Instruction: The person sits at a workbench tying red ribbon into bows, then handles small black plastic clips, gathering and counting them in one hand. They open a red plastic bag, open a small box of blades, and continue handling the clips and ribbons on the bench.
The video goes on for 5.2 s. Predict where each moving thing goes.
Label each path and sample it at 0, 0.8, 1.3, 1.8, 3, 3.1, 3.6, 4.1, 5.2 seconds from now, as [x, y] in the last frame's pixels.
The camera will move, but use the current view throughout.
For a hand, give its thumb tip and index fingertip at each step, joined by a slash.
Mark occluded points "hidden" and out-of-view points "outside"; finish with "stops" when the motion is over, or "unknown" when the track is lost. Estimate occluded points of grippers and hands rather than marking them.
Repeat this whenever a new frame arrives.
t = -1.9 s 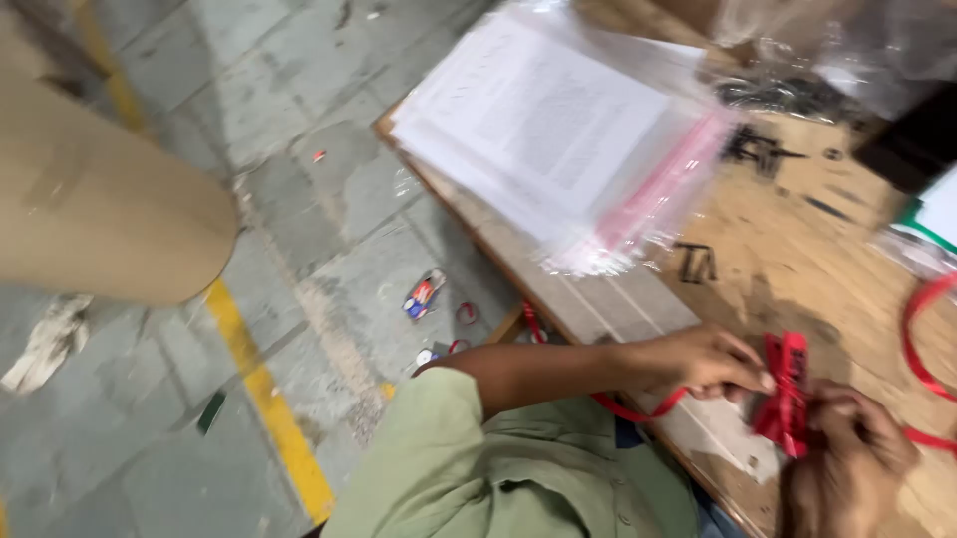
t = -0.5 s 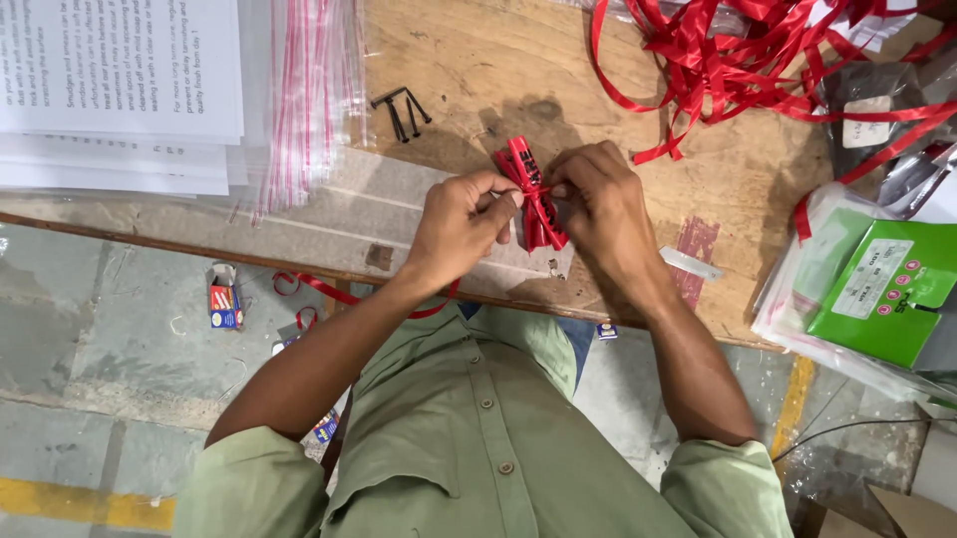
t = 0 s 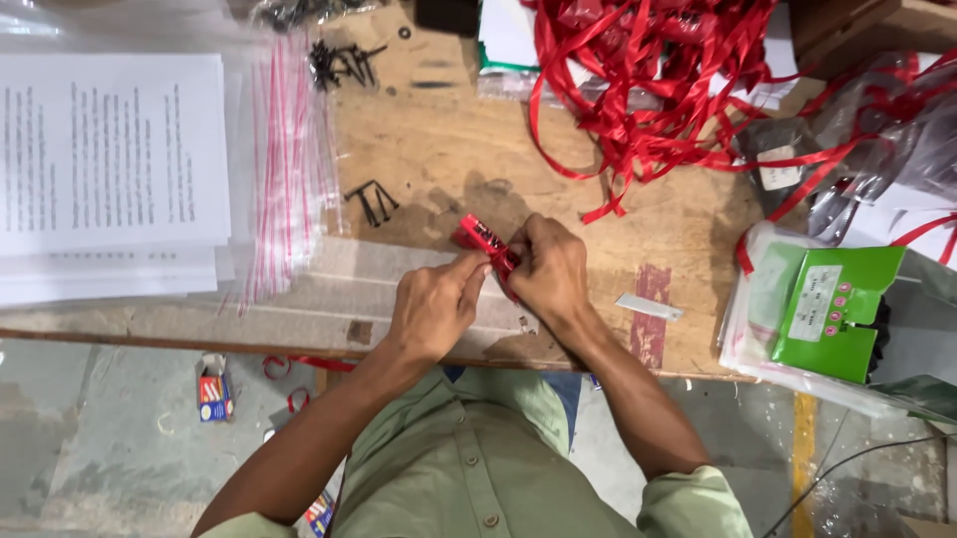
red hardware packet: [490, 251] [490, 241] [476, 261] [495, 266] [511, 286] [511, 286] [504, 268] [483, 251] [477, 256]
long red ribbon: [326, 363] [318, 360] [402, 353] [350, 348] [369, 349] [369, 348] [373, 352] [438, 352] [424, 357]
left hand: [486, 268]/[485, 259] [488, 266]/[492, 258] [488, 279]/[489, 283] [495, 277]/[501, 257] [502, 277]/[502, 262] [503, 277]/[504, 262] [504, 275]/[503, 259] [486, 266]/[492, 272] [486, 274]/[490, 282]
right hand: [519, 252]/[524, 244] [510, 295]/[503, 270] [497, 281]/[498, 257] [524, 262]/[510, 251] [516, 272]/[505, 258] [516, 270]/[505, 260] [512, 280]/[508, 256] [507, 295]/[506, 267] [497, 285]/[500, 271]

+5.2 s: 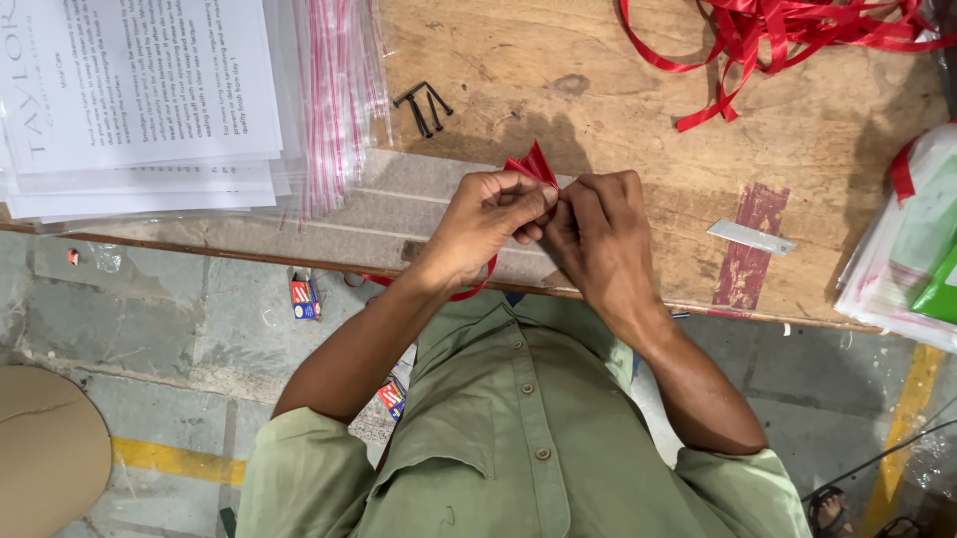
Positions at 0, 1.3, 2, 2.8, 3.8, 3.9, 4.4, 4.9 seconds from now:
red hardware packet: [538, 173] [546, 176] [622, 25] hidden hidden hidden hidden hidden
long red ribbon: [476, 287] [382, 291] [504, 209] [491, 263] [559, 373] [562, 378] [561, 349] [555, 369]
metal cutter blade: [752, 238] [752, 238] [752, 238] hidden hidden hidden [567, 390] [620, 379]
left hand: [548, 195]/[554, 204] [539, 203]/[544, 205] [491, 253]/[488, 231] [474, 310]/[468, 289] [533, 421]/[550, 331] [539, 428]/[579, 370] [556, 384]/[561, 382] [547, 399]/[545, 364]
right hand: [561, 209]/[565, 192] [589, 184]/[583, 178] [662, 69]/[656, 17] [722, 304]/[723, 282] [556, 390]/[561, 384] [559, 394]/[571, 393] [588, 384]/[600, 391] [620, 385]/[631, 391]

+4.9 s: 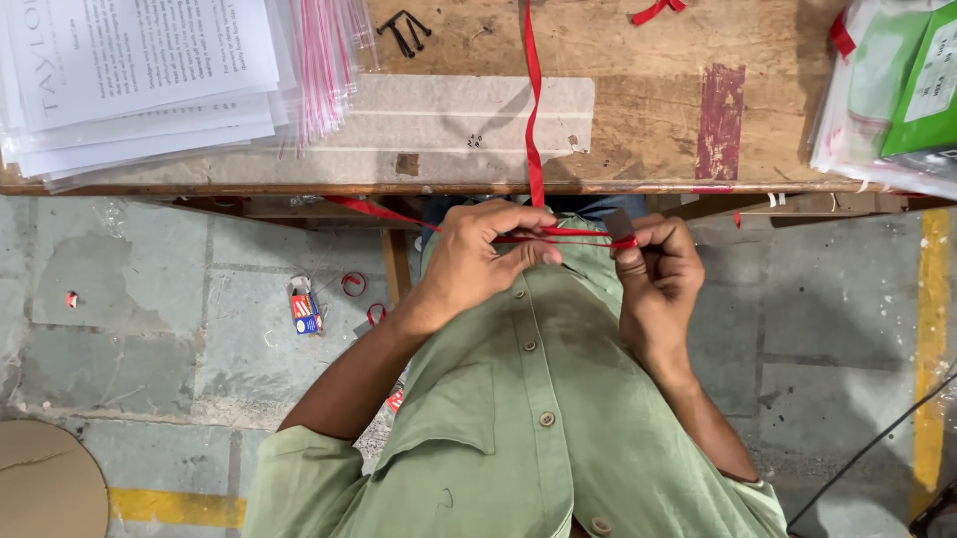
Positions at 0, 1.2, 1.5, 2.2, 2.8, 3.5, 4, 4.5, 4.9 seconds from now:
long red ribbon: [561, 232] [568, 245] [497, 235] [364, 240] [375, 227] [456, 263] [349, 251] [404, 268] hidden
metal cutter blade: [619, 227] [610, 213] [884, 218] [610, 106] [610, 106] [610, 106] [610, 106] [608, 102] [711, 78]
left hand: [557, 251]/[551, 220] [558, 259]/[554, 245] [488, 241]/[487, 234] [463, 305]/[489, 250] [466, 273]/[481, 229] [446, 257]/[459, 229] [398, 271]/[415, 245] [396, 273]/[404, 259] [397, 285]/[402, 276]
right hand: [622, 242]/[632, 247] [631, 227]/[647, 226] [854, 235]/[871, 258] outside outside outside [622, 58]/[602, 23] [621, 138]/[651, 59] [686, 137]/[742, 78]

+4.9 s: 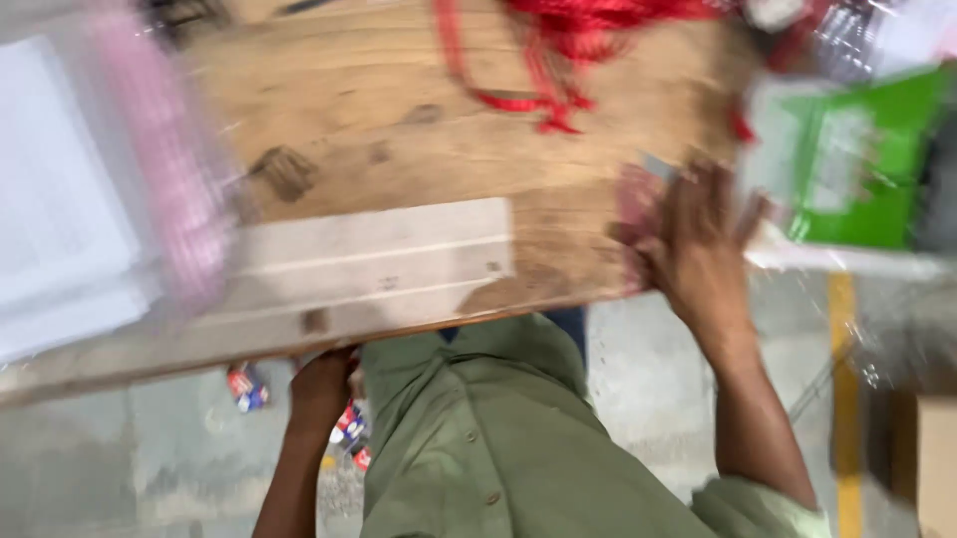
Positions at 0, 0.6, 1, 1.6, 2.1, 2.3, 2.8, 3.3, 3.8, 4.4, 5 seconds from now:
metal cutter blade: [658, 169] [692, 193] stops
black screw: [293, 193] [293, 193] [293, 193] [435, 184] [486, 189] [484, 186] [483, 193] hidden hidden [514, 186] [512, 192]
black screw: [310, 168] [310, 168] [305, 178] [296, 195] [443, 209] [458, 205] [411, 206] [411, 206] [411, 206] [411, 206] [489, 191]
black screw: [272, 174] [272, 174] [272, 174] [272, 174] [272, 174] [272, 174] [272, 174] [272, 174] [340, 173] [492, 188] [483, 203]
black screw: [295, 189] [295, 189] [295, 189] [295, 189] [295, 189] [295, 189] [295, 189] [295, 189] [354, 186] [496, 233] [496, 233]
left hand: [352, 369]/[356, 355] [363, 376]/[356, 346] [359, 387]/[359, 357] [308, 250]/[323, 204] [429, 215]/[447, 204] [459, 221]/[467, 209] [383, 227]/[377, 212] [298, 225]/[284, 210] [340, 197]/[338, 188] [465, 227]/[489, 201] [477, 229]/[478, 191]
right hand: [637, 243]/[691, 177] [394, 196]/[379, 124] [314, 234]/[294, 176] [447, 192]/[440, 174] [499, 193]/[493, 171] [503, 191]/[495, 170] [495, 215]/[488, 178] [513, 198]/[508, 184] [524, 182]/[522, 170] [536, 168]/[527, 142] [525, 212]/[520, 188]

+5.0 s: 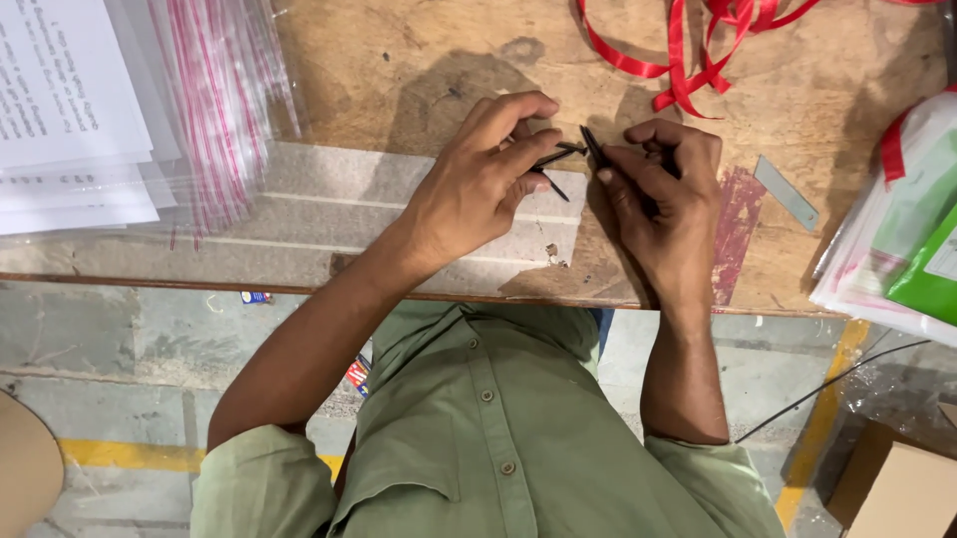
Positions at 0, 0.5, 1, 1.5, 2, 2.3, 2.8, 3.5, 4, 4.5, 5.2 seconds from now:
bunch of black screws: hidden hidden hidden hidden hidden outside outside [293, 65] [310, 55] [316, 65] [621, 133]
left hand: [541, 184]/[559, 139] [548, 187]/[562, 143] [482, 144]/[471, 114] [410, 120]/[397, 102] [401, 105]/[392, 85] [379, 71]/[378, 52] [386, 69]/[374, 42] [323, 68]/[309, 14] [345, 63]/[331, 6] [340, 69]/[325, 11] [469, 140]/[439, 63]
right hand: [603, 177]/[608, 147] [612, 178]/[612, 148] outside outside outside outside outside outside [386, 12]/[388, 11] [367, 78]/[356, 57] [643, 140]/[640, 118]

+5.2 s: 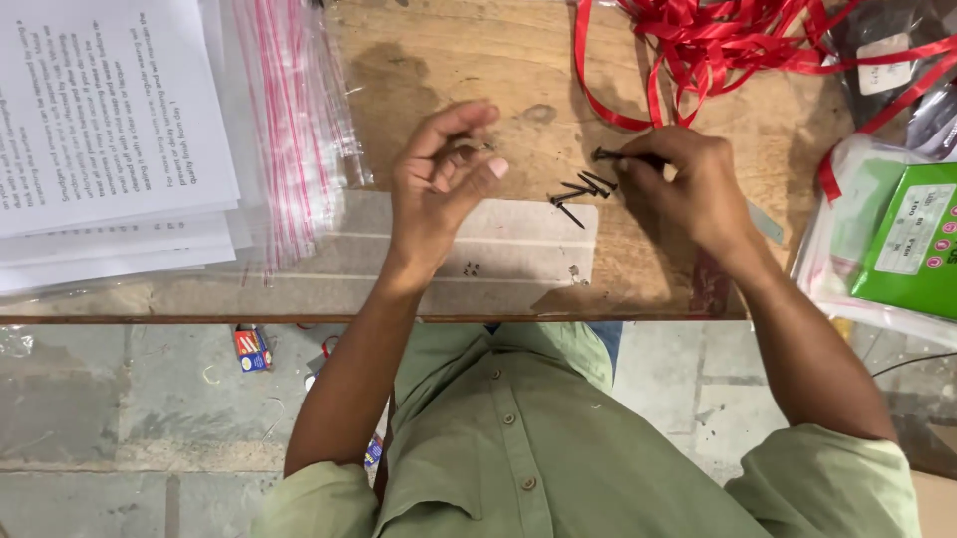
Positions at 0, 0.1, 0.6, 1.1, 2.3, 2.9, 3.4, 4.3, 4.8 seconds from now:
bunch of black screws: [613, 155] [614, 158] [598, 167] hidden [579, 163] [601, 160] [599, 159] [603, 142] [604, 141]
black screw: hidden hidden hidden outside [538, 72] [610, 140] [603, 148] [604, 140] [606, 140]
left hand: [496, 161]/[472, 103] [516, 173]/[503, 124] [520, 173]/[515, 140] [490, 187]/[497, 170] [479, 156]/[478, 139] [541, 222]/[560, 200] stops
right hand: [629, 165]/[624, 148] [633, 174]/[628, 156] [610, 153]/[599, 128] [350, 1]/outside [546, 90]/[531, 72] [619, 158]/[612, 133] [610, 178]/[607, 144] [610, 160]/[613, 138] [614, 158]/[617, 142]

